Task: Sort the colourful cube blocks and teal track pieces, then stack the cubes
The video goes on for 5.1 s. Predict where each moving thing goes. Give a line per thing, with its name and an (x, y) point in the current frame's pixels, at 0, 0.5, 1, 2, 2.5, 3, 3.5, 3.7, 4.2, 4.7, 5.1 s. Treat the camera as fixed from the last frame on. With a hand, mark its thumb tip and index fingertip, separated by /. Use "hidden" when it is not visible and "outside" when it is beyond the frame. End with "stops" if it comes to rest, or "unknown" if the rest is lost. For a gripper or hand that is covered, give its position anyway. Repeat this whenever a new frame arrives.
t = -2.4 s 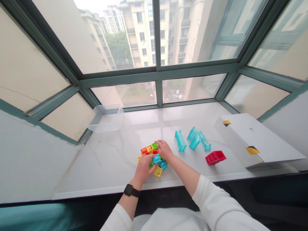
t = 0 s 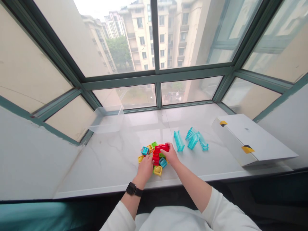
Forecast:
red cube block: (166, 148) (162, 151) (155, 149) (155, 150) (155, 150) (155, 150) (152, 149) (151, 148) (147, 149) stops
red cube block: (159, 149) (155, 155) (147, 165) (146, 163) (147, 165) (148, 165) (147, 165) (146, 165) (140, 165) (137, 165) (137, 165)
blue cube block: (145, 151) (145, 151) (145, 151) (145, 151) (145, 151) (145, 151) (145, 152) (144, 152) (139, 152) stops
blue cube block: (149, 179) (149, 179) (149, 179) (148, 180) (157, 162) (156, 159) (152, 159) (151, 158) (147, 160) stops
blue cube block: (163, 162) (163, 162) (163, 162) (163, 162) (163, 162) (163, 161) (160, 158) (158, 159) (152, 164) stops
yellow cube block: (158, 170) (158, 170) (158, 170) (158, 170) (158, 170) (158, 170) (156, 168) (154, 168) (147, 174) stops
green cube block: (153, 172) (153, 172) (153, 172) (153, 172) (153, 172) (153, 172) (150, 171) (148, 170) (141, 175) stops
left hand: (152, 161)/(153, 162) (154, 159)/(153, 153) (144, 169)/(148, 160) (143, 168)/(147, 159) (146, 168)/(145, 159) (146, 169)/(144, 159) (147, 152)/(146, 147) (147, 154)/(146, 147) (142, 153)/(142, 147) (163, 148)/(163, 143) (161, 159)/(166, 157)
right hand: (161, 150)/(165, 145) (159, 155)/(159, 148) (156, 151)/(155, 144) (149, 184)/(147, 174) (160, 164)/(157, 157) (162, 164)/(162, 153) (158, 159)/(161, 149) (157, 158)/(158, 150) (159, 157)/(158, 149) (174, 142)/(180, 131) (176, 148)/(178, 134)

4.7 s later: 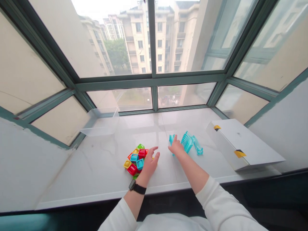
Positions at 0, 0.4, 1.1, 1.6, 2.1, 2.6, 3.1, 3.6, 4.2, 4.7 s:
straight teal track pieces: (172, 142) (170, 144) (167, 158) (164, 161) (165, 161) (165, 164) stops
left hand: (158, 153)/(158, 147) (156, 164)/(161, 161) (166, 176)/(166, 168) (165, 179)/(167, 167) (164, 178)/(168, 170) (164, 177)/(167, 170) (162, 177)/(168, 169) (162, 177)/(167, 168) (163, 178)/(167, 169) (163, 175)/(165, 168)
right hand: (169, 146)/(175, 135) (171, 152)/(173, 138) (169, 162)/(176, 152) (169, 164)/(172, 155) (171, 163)/(171, 156) (173, 164)/(172, 163) (174, 162)/(172, 160) (177, 159)/(176, 155) (174, 165)/(172, 158) (172, 165)/(173, 158)

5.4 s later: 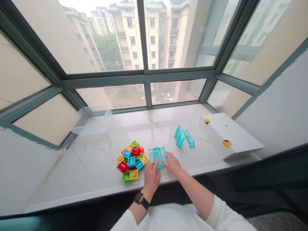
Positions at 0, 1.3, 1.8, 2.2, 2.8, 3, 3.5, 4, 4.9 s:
curved teal track pieces: (180, 136) (175, 138) (155, 151) (157, 153) (161, 153) (161, 153) (159, 153) (161, 152) (159, 151)
left hand: (158, 169)/(158, 161) (174, 136)/(173, 135) (155, 156)/(152, 150) (158, 161)/(154, 153) (156, 160)/(153, 150) (153, 157)/(152, 149) (154, 153)/(153, 148) (164, 166)/(159, 153) (152, 160)/(153, 150)
right hand: (164, 161)/(164, 152) (174, 135)/(173, 136) (156, 149)/(156, 147) (160, 151)/(161, 146) (172, 150)/(173, 145) (171, 149)/(174, 144) (165, 153)/(167, 145) (172, 151)/(169, 149) (170, 151)/(167, 147)

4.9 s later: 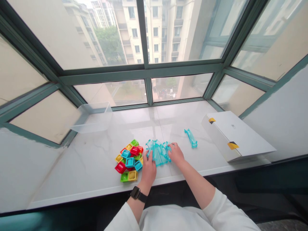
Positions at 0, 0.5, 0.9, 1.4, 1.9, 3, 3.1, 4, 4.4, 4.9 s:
straight teal track pieces: (159, 158) (159, 158) (158, 159) hidden hidden (147, 156) stops
curved teal track pieces: (159, 151) (157, 151) (157, 151) (158, 151) (160, 152) (160, 157) (160, 157) (160, 156) stops
wavy teal track piece: (191, 138) (191, 138) (191, 138) (191, 138) (189, 136) (160, 141) (156, 142) (166, 146) stops
left hand: (152, 161)/(153, 150) (149, 161)/(149, 152) (156, 164)/(158, 155) (160, 166)/(162, 156) (155, 163)/(162, 156) (145, 153)/(143, 147) unknown
right hand: (171, 151)/(168, 146) (170, 151)/(166, 146) (164, 154)/(162, 148) (168, 151)/(167, 144) (187, 141)/(190, 137) (164, 149)/(164, 146) (161, 150)/(161, 147) (172, 152)/(169, 143) (173, 155)/(172, 148) (164, 145)/(164, 142)

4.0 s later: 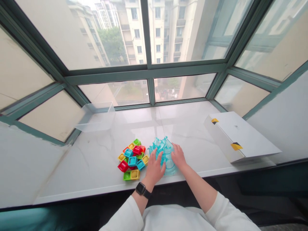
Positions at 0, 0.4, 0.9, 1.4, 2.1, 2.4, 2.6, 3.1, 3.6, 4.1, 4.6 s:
curved teal track pieces: (163, 156) (165, 156) (165, 157) (158, 156) (156, 158) (157, 159) (157, 159) (157, 159) (157, 159) (157, 159) (154, 151)
wavy teal track piece: (168, 146) (171, 144) (169, 144) (164, 145) (165, 146) (169, 147) (169, 148) (169, 148) (171, 149) stops
left hand: (163, 162)/(164, 152) (170, 177)/(169, 158) (165, 174)/(167, 160) (155, 172)/(159, 161) (153, 173)/(157, 163) (151, 175)/(153, 167) (149, 176)/(149, 176) (146, 173)/(146, 183) (148, 174)/(147, 182) (146, 173)/(144, 183) (163, 161)/(164, 152)
right hand: (174, 152)/(171, 143) (175, 155)/(175, 148) (166, 145)/(166, 142) (161, 150)/(161, 147) (163, 153)/(163, 148) (172, 153)/(173, 146) (180, 159)/(180, 153) (179, 160)/(179, 153) (174, 155)/(174, 150) (177, 157)/(176, 151) (177, 159)/(177, 152)

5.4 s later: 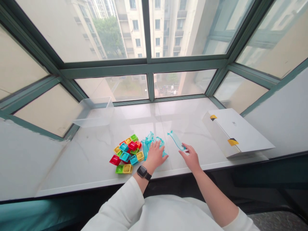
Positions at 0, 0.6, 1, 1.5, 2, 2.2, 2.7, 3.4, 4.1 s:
wavy teal track piece: (177, 141) (156, 149) (158, 150) (166, 149) (167, 151) (161, 148) (157, 144) (169, 141) (189, 133)
left hand: (168, 156)/(165, 148) (162, 154)/(163, 149) (156, 155)/(159, 158) (159, 159)/(162, 161) (164, 160)/(168, 164) (163, 157)/(167, 158) (164, 152)/(165, 151) (168, 154)/(167, 151) (148, 159)/(148, 163)
right hand: (180, 150)/(182, 144) (164, 161)/(164, 150) (165, 161)/(162, 152) (165, 151)/(164, 157) (168, 148)/(166, 155) (165, 152)/(163, 152) (166, 160)/(164, 149) (175, 155)/(176, 148) (191, 141)/(193, 138)

